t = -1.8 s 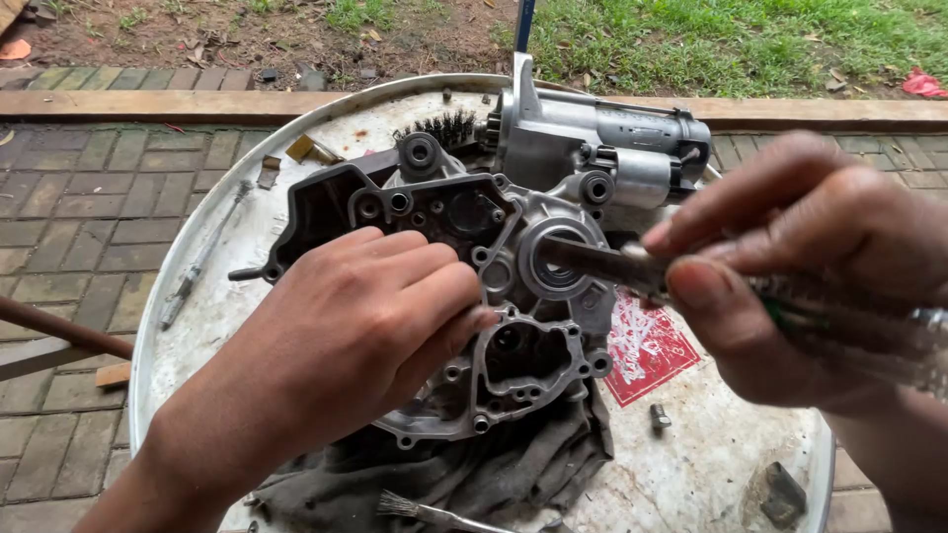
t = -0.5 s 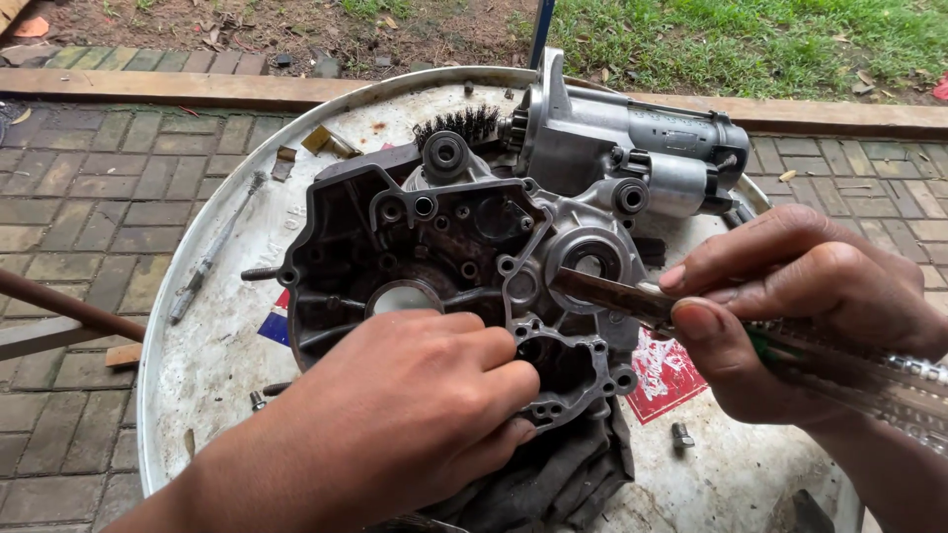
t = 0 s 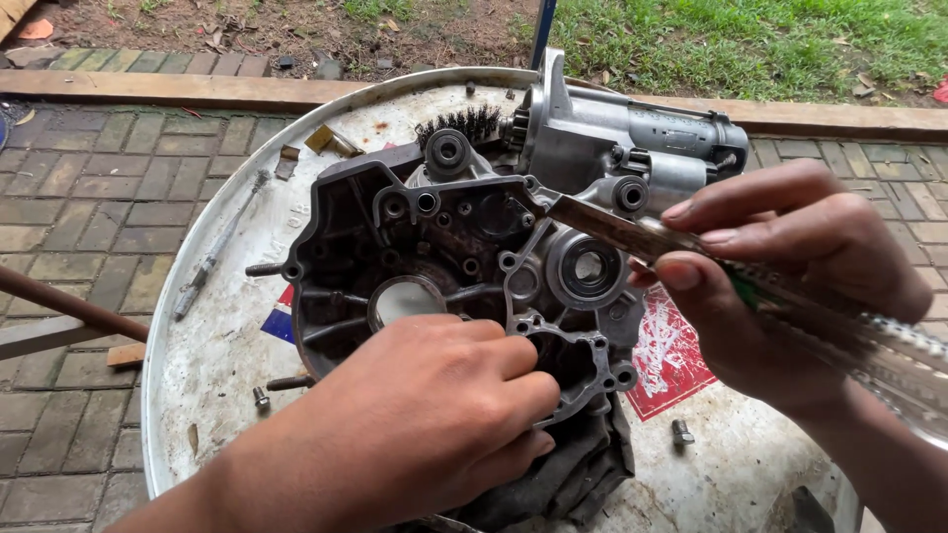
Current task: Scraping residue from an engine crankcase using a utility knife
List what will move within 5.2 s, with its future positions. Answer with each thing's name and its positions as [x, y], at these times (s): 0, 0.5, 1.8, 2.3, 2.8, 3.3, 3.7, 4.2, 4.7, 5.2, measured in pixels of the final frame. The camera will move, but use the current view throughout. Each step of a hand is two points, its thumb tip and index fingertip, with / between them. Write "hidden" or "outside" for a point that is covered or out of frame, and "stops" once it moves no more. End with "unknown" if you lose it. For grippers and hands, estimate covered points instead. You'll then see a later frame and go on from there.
clear and green utility knife: [770, 296] [750, 296] [745, 320] [754, 298] [754, 303] [753, 397] [733, 370] [550, 501] [528, 503] [493, 489]
left hand: [548, 441]/[504, 422] [540, 456]/[512, 423] [539, 450]/[516, 424] [542, 446]/[516, 423] [518, 345]/[473, 271] [525, 357]/[521, 334] [473, 262]/[458, 273] [491, 299]/[457, 269] [496, 313]/[455, 276] [493, 314]/[453, 282]
right hand: [677, 255]/[739, 244] [632, 226]/[684, 249] [610, 227]/[686, 275] [662, 225]/[721, 255] [686, 275]/[722, 268] [749, 418]/[801, 386] [769, 386]/[715, 330] [476, 481]/[512, 474] [469, 483]/[513, 479] [488, 491]/[522, 496]

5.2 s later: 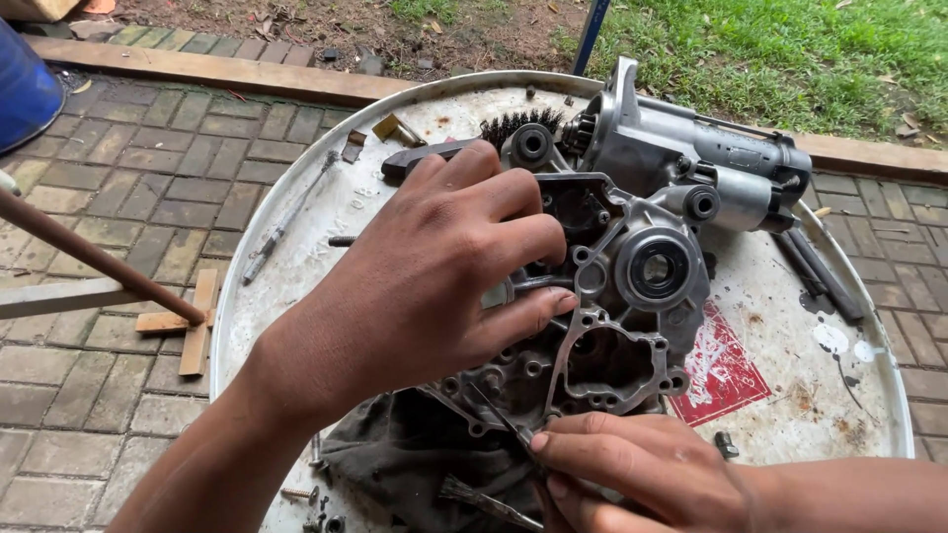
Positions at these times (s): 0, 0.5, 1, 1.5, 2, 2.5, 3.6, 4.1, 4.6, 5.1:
clear and green utility knife: [555, 474] [549, 469] [548, 467] [546, 467] [540, 470] [542, 470] [620, 459] [625, 460] [608, 450] [622, 454]
right hand: [552, 475]/[584, 484] [545, 471]/[584, 472] [537, 477]/[577, 478] [534, 479]/[568, 484] [540, 488]/[592, 501] [531, 471]/[610, 502] [587, 437]/[645, 451] [583, 440]/[643, 449] [584, 444]/[658, 472] [590, 441]/[674, 456]

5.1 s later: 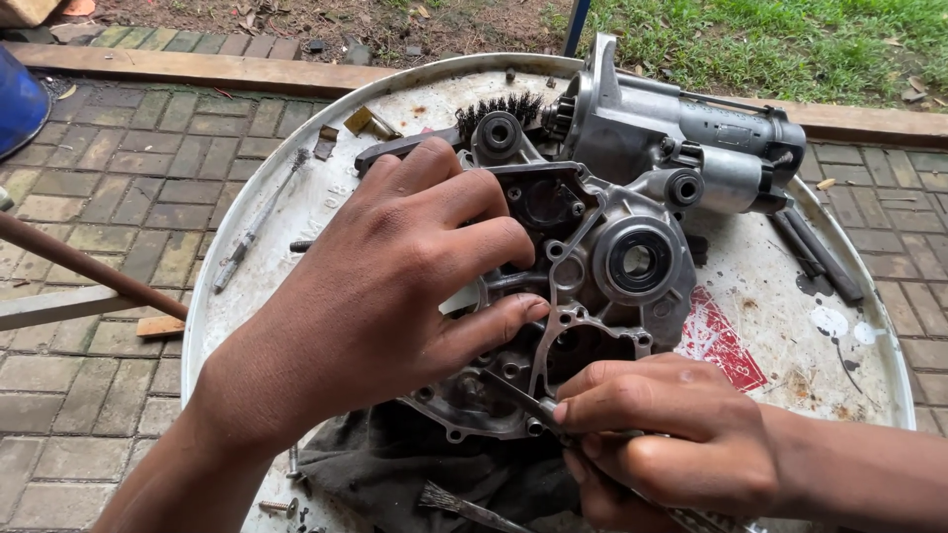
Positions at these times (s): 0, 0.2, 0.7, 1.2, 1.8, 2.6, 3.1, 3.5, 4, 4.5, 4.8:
clear and green utility knife: [600, 462] [598, 459] [643, 446] [727, 435] [763, 385] [569, 465] [564, 459] [564, 456] [557, 459] [554, 463] [568, 457]
aluminium engine crankcase: [501, 281] [501, 281] [499, 283] [499, 286] [493, 286] [489, 285] [481, 283] [481, 284] [486, 283] stops
left hand: [548, 309]/[513, 270] [546, 309]/[511, 274] [541, 276]/[503, 260] [529, 241]/[492, 237] [530, 283]/[511, 254] [490, 325]/[496, 277] [512, 329]/[483, 279] [520, 335]/[493, 276] [517, 329]/[500, 274] [519, 336]/[498, 279] [522, 338]/[502, 277]
right hand: [566, 449]/[654, 462] [559, 445]/[643, 462] [610, 446]/[683, 470] [645, 414]/[707, 410] [705, 366]/[744, 367] outside/[566, 492] [612, 523]/[555, 498] [595, 519]/[571, 489] [575, 512]/[553, 477] [566, 526]/[544, 478] [570, 500]/[568, 459]

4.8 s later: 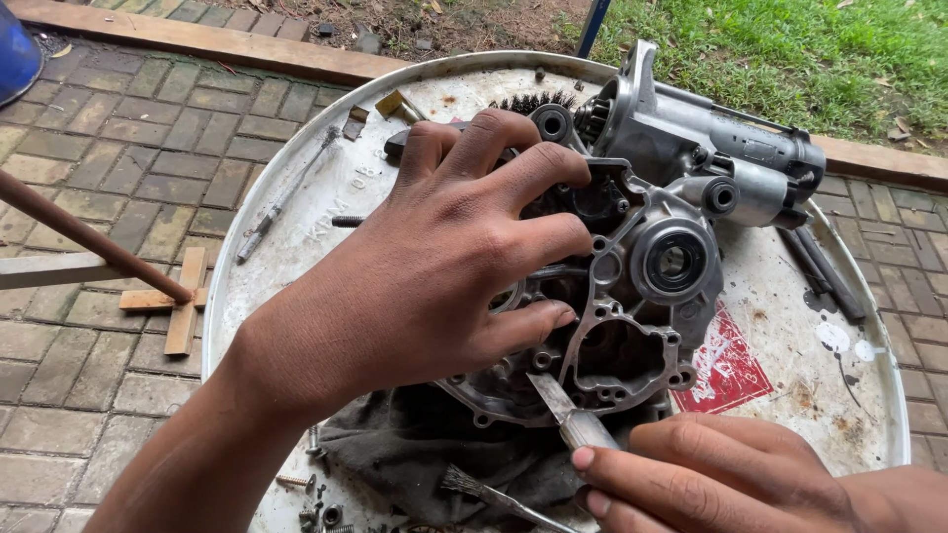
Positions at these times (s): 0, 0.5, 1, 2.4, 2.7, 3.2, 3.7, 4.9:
clear and green utility knife: [597, 449] [766, 451] [847, 398] [882, 347] [882, 329] [833, 383] [793, 432] [794, 403]
aluminium engine crankcase: [538, 272] [542, 269] [550, 266] [586, 269] [579, 274] [582, 282] [575, 283] [611, 287]
left hand: [563, 329]/[551, 266] [516, 373]/[598, 265] [539, 384]/[624, 238] [592, 368]/[650, 205] [610, 318]/[626, 214] [560, 204]/[556, 143] [565, 219]/[558, 149] [588, 230]/[582, 176]
right hand: [597, 491]/[599, 451] [772, 476]/[821, 469] [898, 422]/[931, 397] [929, 364]/outside [883, 316]/[908, 298] [758, 361]/[787, 354] [686, 410]/[697, 395] [683, 433]/[704, 406]

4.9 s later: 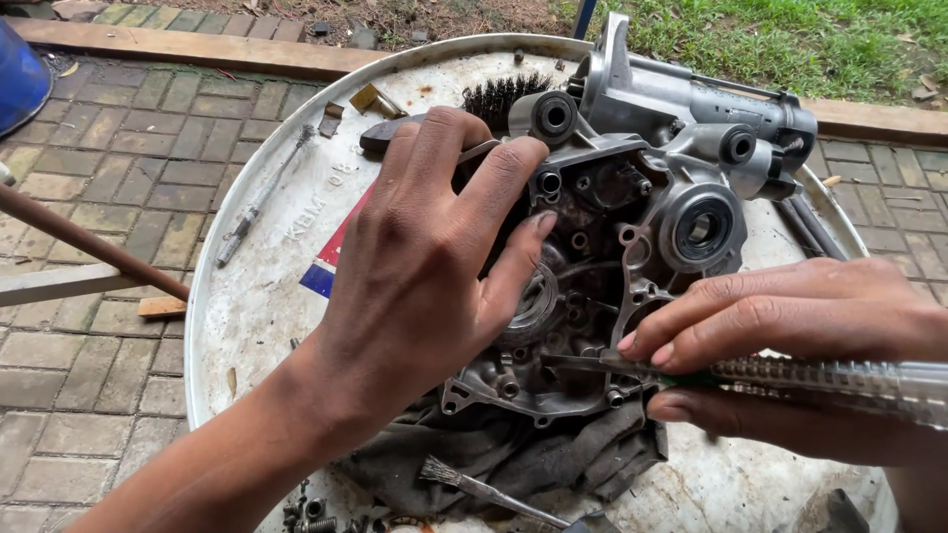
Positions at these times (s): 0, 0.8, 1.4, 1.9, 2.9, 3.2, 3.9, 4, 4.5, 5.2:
clear and green utility knife: [755, 376] [755, 415] [752, 418] [751, 412] [704, 424] [616, 460] [556, 437] [558, 440] [599, 458] [513, 435]
aluminium engine crankcase: [570, 266] [571, 263] [569, 265] [568, 265] [564, 264] [562, 266] [554, 270] [554, 270] [554, 271] [542, 274]
left hand: [545, 209]/[532, 154] [546, 230]/[536, 158] [552, 232]/[534, 159] [551, 229]/[534, 162] [534, 177]/[503, 201] [542, 187]/[505, 200] [545, 196]/[500, 201] [543, 196]/[503, 198] [524, 174]/[493, 176] [494, 156]/[482, 177]
right hand: [645, 412]/[666, 383] [652, 447]/[675, 415] [642, 450]/[669, 418] [634, 436]/[680, 420] [665, 453]/[633, 405] [592, 471]/[586, 439] [587, 505]/[572, 467] [602, 521]/[578, 488] [577, 459]/[543, 412] [547, 479]/[502, 424]

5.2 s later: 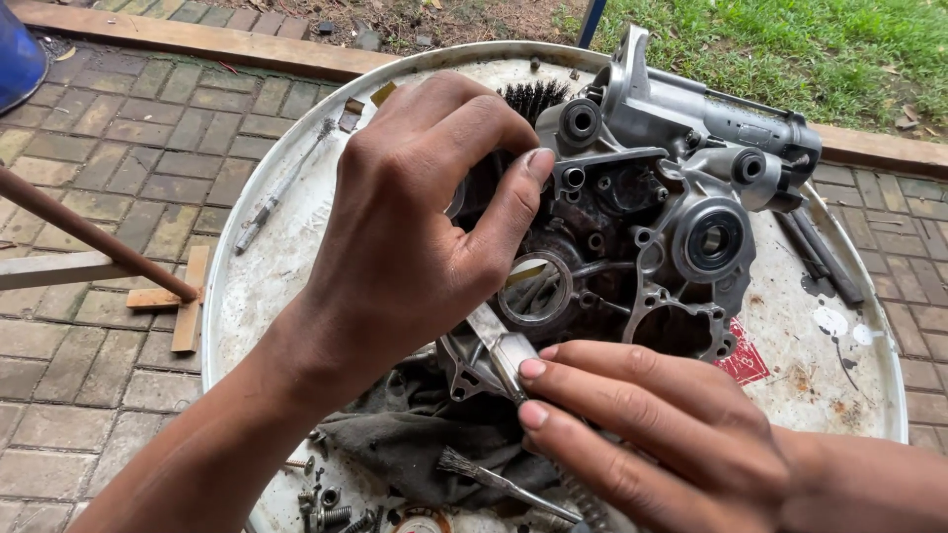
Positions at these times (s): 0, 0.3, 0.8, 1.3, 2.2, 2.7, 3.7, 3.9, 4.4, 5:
clear and green utility knife: [545, 422] [540, 419] [647, 433] [703, 409] [607, 443] [540, 415] [538, 423] [534, 421] [539, 416] [595, 426]
left hand: [541, 151]/[526, 171] [543, 151]/[523, 175] [543, 151]/[523, 175] [542, 153]/[527, 177] [539, 146]/[515, 183] [550, 156]/[522, 202] [573, 169]/[533, 214] [576, 169]/[536, 209] [562, 177]/[538, 211] [559, 164]/[528, 209]
right hand: [580, 464]/[534, 412] [569, 457]/[527, 422] [575, 418]/[564, 348] [589, 397]/[574, 338] [617, 444]/[553, 389] [602, 493]/[552, 442] [569, 481]/[565, 451] [564, 487]/[559, 449] [578, 481]/[560, 442] [606, 492]/[577, 444]

